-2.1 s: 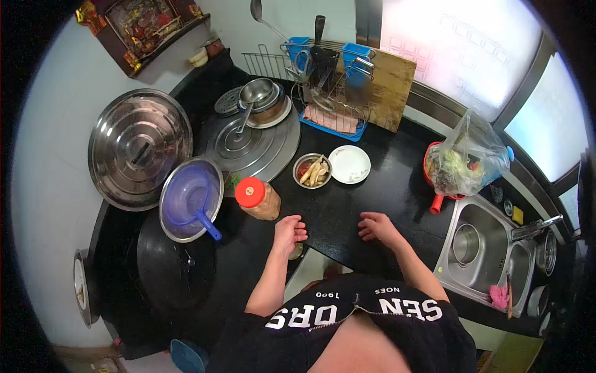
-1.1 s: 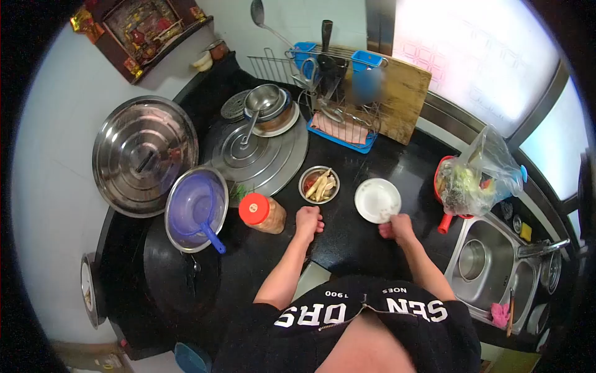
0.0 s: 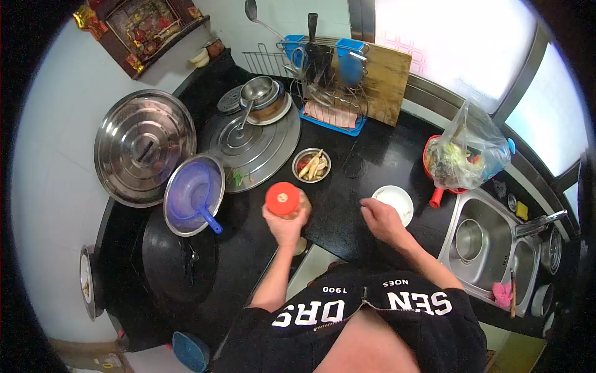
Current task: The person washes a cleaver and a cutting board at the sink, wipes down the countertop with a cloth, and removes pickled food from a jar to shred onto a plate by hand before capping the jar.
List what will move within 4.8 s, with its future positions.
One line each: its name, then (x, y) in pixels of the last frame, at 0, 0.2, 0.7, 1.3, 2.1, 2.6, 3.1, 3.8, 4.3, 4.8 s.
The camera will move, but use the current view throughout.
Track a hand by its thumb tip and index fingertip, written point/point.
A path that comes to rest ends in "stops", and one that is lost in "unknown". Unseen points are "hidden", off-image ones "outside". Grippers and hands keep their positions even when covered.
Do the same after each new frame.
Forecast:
clear jar of pickles: (290, 206) (322, 209) (336, 213) (341, 211) (349, 208) (356, 205) (373, 208) stops
red jar lid: (282, 199) (320, 201) (334, 202) (360, 191) (348, 199) (411, 235) (410, 248) (413, 248) stops
pale yellow pickled strip: hidden hidden hidden hidden hidden hidden hidden (352, 200) (361, 192) (418, 219)
left hand: (305, 210)/(271, 203) (340, 213)/(310, 203) (358, 215)/(336, 197) (354, 221)/(349, 194) (357, 224)/(341, 186) (349, 227)/(330, 189) (344, 199)/(338, 194) (347, 204)/(343, 202) (351, 182)/(350, 180) (420, 208)/(419, 204)
right hand: (366, 210)/(365, 203) (328, 211)/(336, 185) (332, 205)/(341, 192) (343, 220)/(336, 206) (352, 212)/(343, 188) (407, 249)/(417, 225) (406, 260)/(423, 235) (415, 246)/(426, 232) (417, 227)/(416, 223) (422, 221)/(417, 219)

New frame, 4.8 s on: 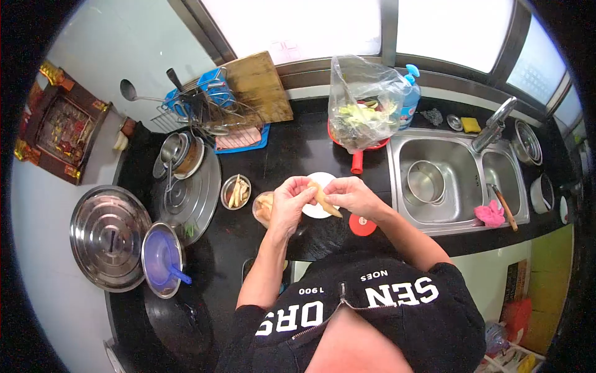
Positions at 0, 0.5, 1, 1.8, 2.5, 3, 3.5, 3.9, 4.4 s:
pale yellow pickled strip: (323, 200) (327, 198) (322, 202) (300, 203) (279, 207) (231, 224) (209, 235) stops
left hand: (318, 188)/(317, 185) (327, 198)/(325, 195) (318, 204)/(319, 199) (282, 204)/(283, 199) (281, 212)/(284, 212) (231, 227)/(235, 224) (210, 239)/(214, 239) (208, 245)/(210, 244) (210, 241)/(212, 240)
right hand: (328, 199)/(325, 199) (331, 197)/(329, 198) (326, 201)/(325, 202) (306, 203)/(304, 203) (282, 210)/(286, 212) (261, 177)/(265, 182) (235, 158)/(234, 145) (232, 141)/(236, 126) (225, 148)/(228, 131)

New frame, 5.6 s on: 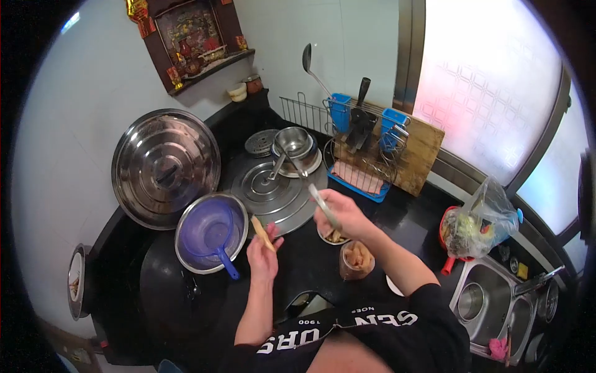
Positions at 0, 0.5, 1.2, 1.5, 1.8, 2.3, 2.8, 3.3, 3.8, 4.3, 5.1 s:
kitchen scissors with pale handles: (312, 189) (305, 255) (310, 277) (311, 274) (312, 274) (315, 278) (347, 301) (388, 305) stops
pale yellow pickled strip: (263, 233) (272, 251) (288, 256) (299, 259) (297, 262) (290, 262) (311, 262) (397, 285) (415, 283) (422, 282) (424, 282)
left hand: (262, 236)/(270, 228) (273, 255)/(283, 251) (285, 261)/(287, 263) (296, 264)/(297, 266) (295, 265)/(295, 267) (292, 261)/(293, 259) (308, 261)/(311, 256) (394, 286)/(393, 284) (411, 285)/(411, 282) (420, 282)/(419, 280) (418, 279)/(418, 278)
right hand: (323, 214)/(314, 197) (306, 266)/(303, 247) (306, 282)/(311, 283) (307, 275)/(312, 283) (310, 275)/(314, 285) (311, 285)/(318, 283) (361, 311)/(357, 296) (388, 310)/(389, 304) (419, 289)/(419, 285) (423, 288)/(425, 284) (426, 281)/(424, 279)

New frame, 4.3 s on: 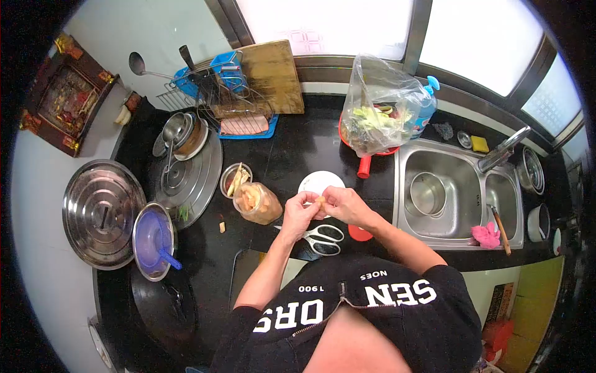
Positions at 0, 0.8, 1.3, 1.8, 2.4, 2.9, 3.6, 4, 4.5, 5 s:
pale yellow pickled strip: (319, 200) (323, 200) (321, 200) (261, 240) (234, 239) (217, 238) stops
pale yellow pickled strip: hidden hidden hidden hidden hidden hidden (250, 196) (233, 183) (286, 184) (304, 188)
left hand: (322, 201)/(322, 198) (317, 198)/(319, 197) (309, 199)/(310, 197) (259, 235)/(259, 235) (223, 211)/(222, 213) (246, 193)/(249, 187) (245, 196)/(244, 189) (237, 193)/(233, 192) (287, 204)/(281, 203) (306, 196)/(306, 193)
right hand: (327, 205)/(330, 200) (329, 196)/(326, 195) (332, 192)/(328, 194) (317, 234)/(318, 230) (319, 235)/(322, 231) (324, 230)/(326, 227) (322, 232)/(323, 230) (307, 219)/(307, 218) (292, 191)/(293, 196) (313, 196)/(313, 197)

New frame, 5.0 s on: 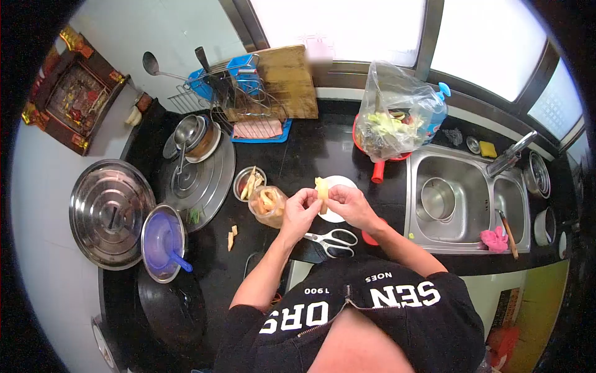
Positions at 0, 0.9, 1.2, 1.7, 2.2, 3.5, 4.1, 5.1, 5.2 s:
pale yellow pickled strip: (230, 241) (230, 241) (230, 241) (230, 241) (230, 241) (230, 241) (231, 236) (311, 196) (317, 196)
pale yellow pickled strip: (321, 192) (330, 200) (330, 202) (326, 213) (322, 218) (324, 206) (330, 196) (330, 211) (330, 211)
left hand: (324, 199)/(323, 197) (329, 200)/(334, 195) (324, 204)/(331, 198) (312, 214)/(319, 206) (321, 217)/(326, 216) (299, 223)/(299, 221) (233, 238)/(230, 240) (312, 200)/(311, 196) (316, 195)/(318, 189)
right hand: (330, 199)/(331, 201) (339, 199)/(337, 201) (342, 197)/(343, 201) (345, 193)/(348, 198) (329, 222)/(334, 221) (328, 217)/(333, 213) (338, 200)/(340, 197) (315, 199)/(319, 197) (325, 191)/(327, 192)

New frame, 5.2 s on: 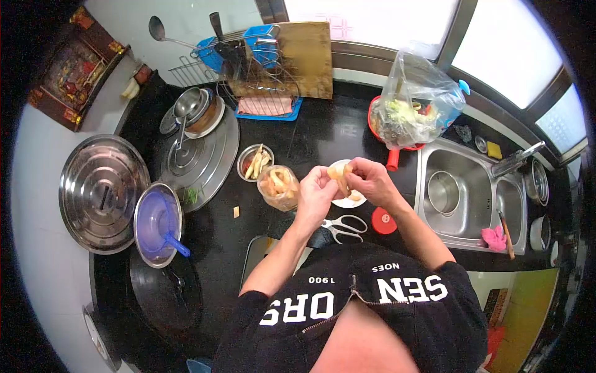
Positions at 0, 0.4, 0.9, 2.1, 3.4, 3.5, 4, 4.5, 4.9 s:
pale yellow pickled strip: (339, 179) (346, 193) (340, 193) hidden hidden hidden hidden hidden hidden
pale yellow pickled strip: hidden hidden hidden (318, 179) (332, 175) (336, 178) (344, 177) stops
left hand: (338, 178)/(340, 172) (339, 191)/(342, 192) (261, 180)/(259, 181) (307, 165)/(309, 163) (338, 184)/(338, 183) (337, 183)/(338, 183) (340, 177)/(343, 175) (332, 170)/(337, 166) (338, 175)/(340, 173)
right hand: (348, 175)/(349, 176) (361, 178)/(367, 179) (356, 184)/(357, 181) (329, 174)/(323, 173) (340, 187)/(347, 183) (341, 185)/(346, 182) (351, 177)/(343, 176) (365, 168)/(358, 170) (355, 173)/(348, 177)

